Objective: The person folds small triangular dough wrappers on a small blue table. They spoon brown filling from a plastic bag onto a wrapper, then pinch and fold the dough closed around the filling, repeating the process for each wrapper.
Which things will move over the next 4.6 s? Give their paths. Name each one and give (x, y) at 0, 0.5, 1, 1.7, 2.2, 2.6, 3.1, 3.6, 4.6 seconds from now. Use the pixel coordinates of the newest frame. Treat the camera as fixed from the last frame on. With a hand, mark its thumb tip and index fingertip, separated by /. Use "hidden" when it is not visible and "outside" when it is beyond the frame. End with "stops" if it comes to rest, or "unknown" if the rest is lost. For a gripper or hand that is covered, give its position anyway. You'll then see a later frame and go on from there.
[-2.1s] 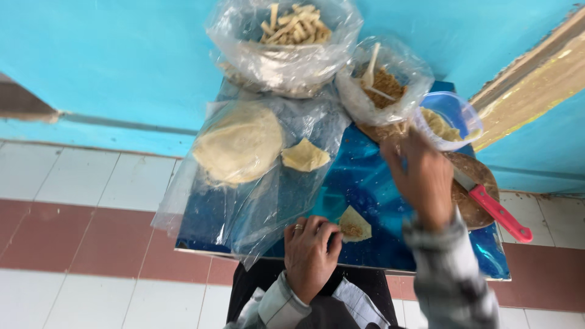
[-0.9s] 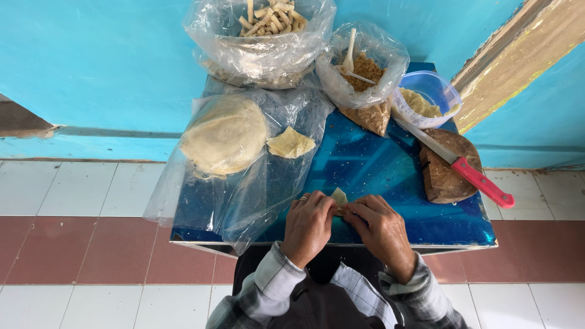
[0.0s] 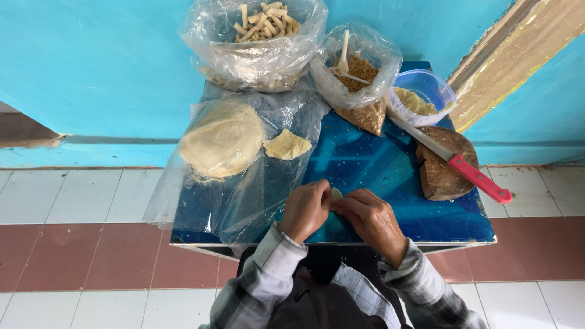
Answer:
triangular dough wrapper: (335, 197) (334, 196) (334, 194) (333, 194) (334, 188) (336, 185) (330, 198) hidden hidden
left hand: (331, 198)/(325, 196) (328, 203)/(328, 202) (330, 203)/(331, 198) (331, 198)/(329, 198) (330, 189)/(330, 182) (336, 192)/(331, 183) (327, 198)/(323, 196) (288, 182)/(288, 172) (298, 176)/(293, 152)
right hand: (340, 211)/(339, 202) (337, 201)/(338, 197) (336, 200)/(337, 194) (340, 197)/(340, 196) (335, 199)/(336, 171) (341, 190)/(341, 179) (338, 203)/(333, 189) (291, 22)/outside (303, 131)/(304, 133)

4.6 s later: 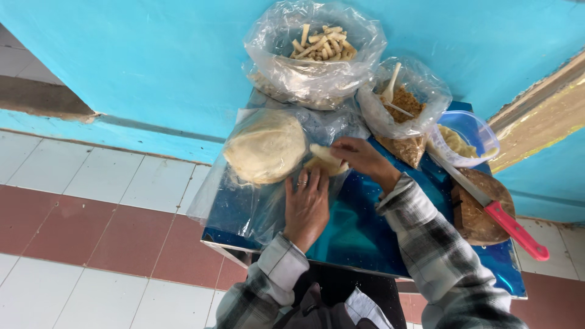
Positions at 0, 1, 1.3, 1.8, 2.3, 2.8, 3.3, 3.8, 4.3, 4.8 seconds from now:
triangular dough wrapper: (327, 158) (366, 208) (360, 225) (363, 229) stops
left hand: (323, 193)/(322, 169) (357, 205)/(360, 200) (346, 242)/(351, 241) (354, 254)/(357, 245) (356, 255)/(360, 246) stops
right hand: (334, 150)/(333, 152) (377, 215)/(375, 207) (379, 251)/(364, 234) (430, 167)/(440, 156) (444, 163)/(444, 152) (450, 164)/(451, 149) (454, 166)/(447, 152) (391, 237)/(371, 216) (401, 228)/(380, 219) (387, 232)/(364, 214)

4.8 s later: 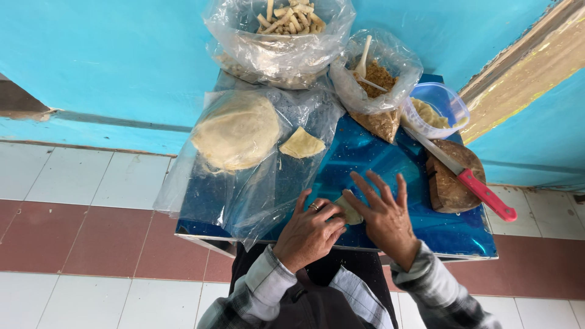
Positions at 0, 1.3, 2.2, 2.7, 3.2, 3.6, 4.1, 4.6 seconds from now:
small clear plastic spoon: (373, 84) (373, 84) (373, 84) (373, 84) (378, 83) (382, 83) (387, 82) (387, 84)
left hand: (343, 232)/(341, 227) (341, 232)/(343, 225) (339, 232)/(341, 227) (340, 233)/(342, 228) (340, 234)/(340, 226) (336, 222)/(333, 219) (327, 213)/(322, 212) (329, 214)/(324, 214)
right hand: (369, 208)/(346, 193) (388, 228)/(366, 214) (385, 244)/(361, 220) (395, 213)/(378, 198) (368, 82)/(367, 79) (376, 92)/(370, 92) (399, 79)/(396, 80) (400, 83)/(397, 85)

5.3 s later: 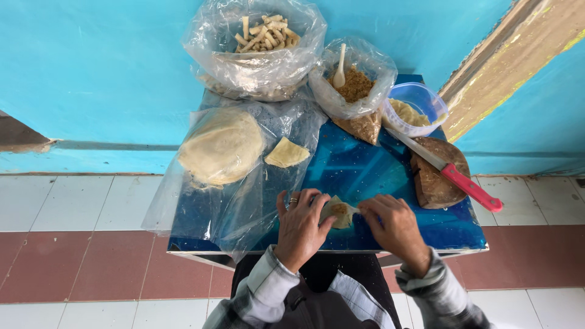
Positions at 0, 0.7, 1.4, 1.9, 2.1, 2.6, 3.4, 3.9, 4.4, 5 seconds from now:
small clear plastic spoon: (352, 210) (351, 215) (352, 217) (354, 217) (352, 217) (350, 219) (376, 119) (349, 92) stops
left hand: (332, 220)/(327, 199) (336, 222)/(331, 201) (334, 225)/(330, 206) (329, 230)/(324, 213) (329, 234)/(323, 219) (333, 225)/(329, 217) (326, 229)/(317, 222) (324, 225)/(319, 225) (320, 228)/(312, 225) (327, 221)/(320, 220)
right hand: (364, 211)/(362, 207) (365, 223)/(358, 212) (367, 228)/(358, 215) (369, 223)/(363, 214) (372, 229)/(362, 216) (368, 229)/(361, 217) (392, 129)/(386, 128) (362, 159)/(365, 157) (354, 222)/(357, 217) (352, 222)/(355, 217)

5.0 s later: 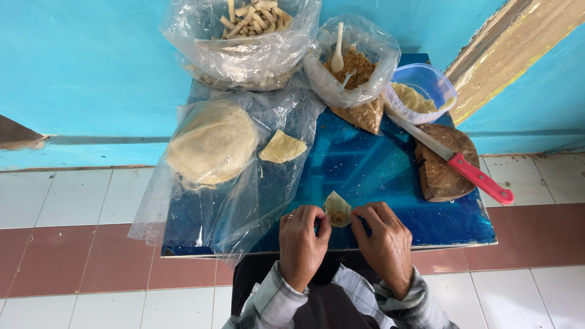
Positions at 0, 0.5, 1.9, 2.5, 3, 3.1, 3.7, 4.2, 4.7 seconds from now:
triangular dough wrapper: (337, 210) (336, 208) (334, 203) (336, 201) (335, 199) (336, 199) (337, 196) (336, 188) (334, 203)
left hand: (327, 217)/(320, 217) (335, 225)/(331, 217) (329, 216)/(328, 208) (331, 205)/(328, 203) (325, 211)/(334, 198) (324, 209)/(333, 201) (324, 203)/(333, 196) (329, 189)/(327, 188) (330, 202)/(330, 196)
right hand: (353, 217)/(356, 212) (347, 223)/(349, 216) (340, 221)/(337, 209) (340, 218)/(338, 210) (338, 210)/(342, 201) (339, 213)/(342, 200) (342, 215)/(337, 198) (338, 201)/(336, 179) (337, 213)/(337, 195)

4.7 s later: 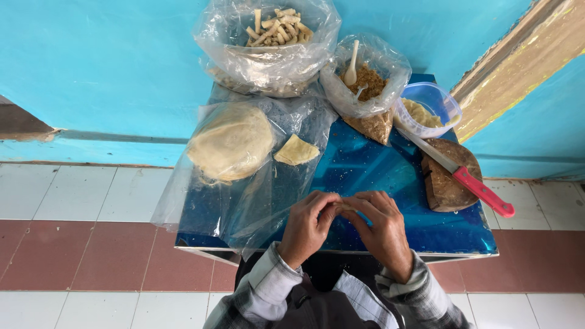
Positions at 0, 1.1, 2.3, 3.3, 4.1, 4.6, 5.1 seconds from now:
triangular dough wrapper: hidden (302, 153) (348, 209) (345, 211) stops
left hand: (338, 205)/(338, 199) (317, 211)/(318, 200) (330, 229)/(335, 214) stops
right hand: (344, 216)/(346, 199) (311, 159)/(306, 145) (363, 234)/(347, 217) (392, 188)/(376, 171) (367, 206)/(346, 203) (367, 200)/(347, 189) (340, 236)/(341, 202)

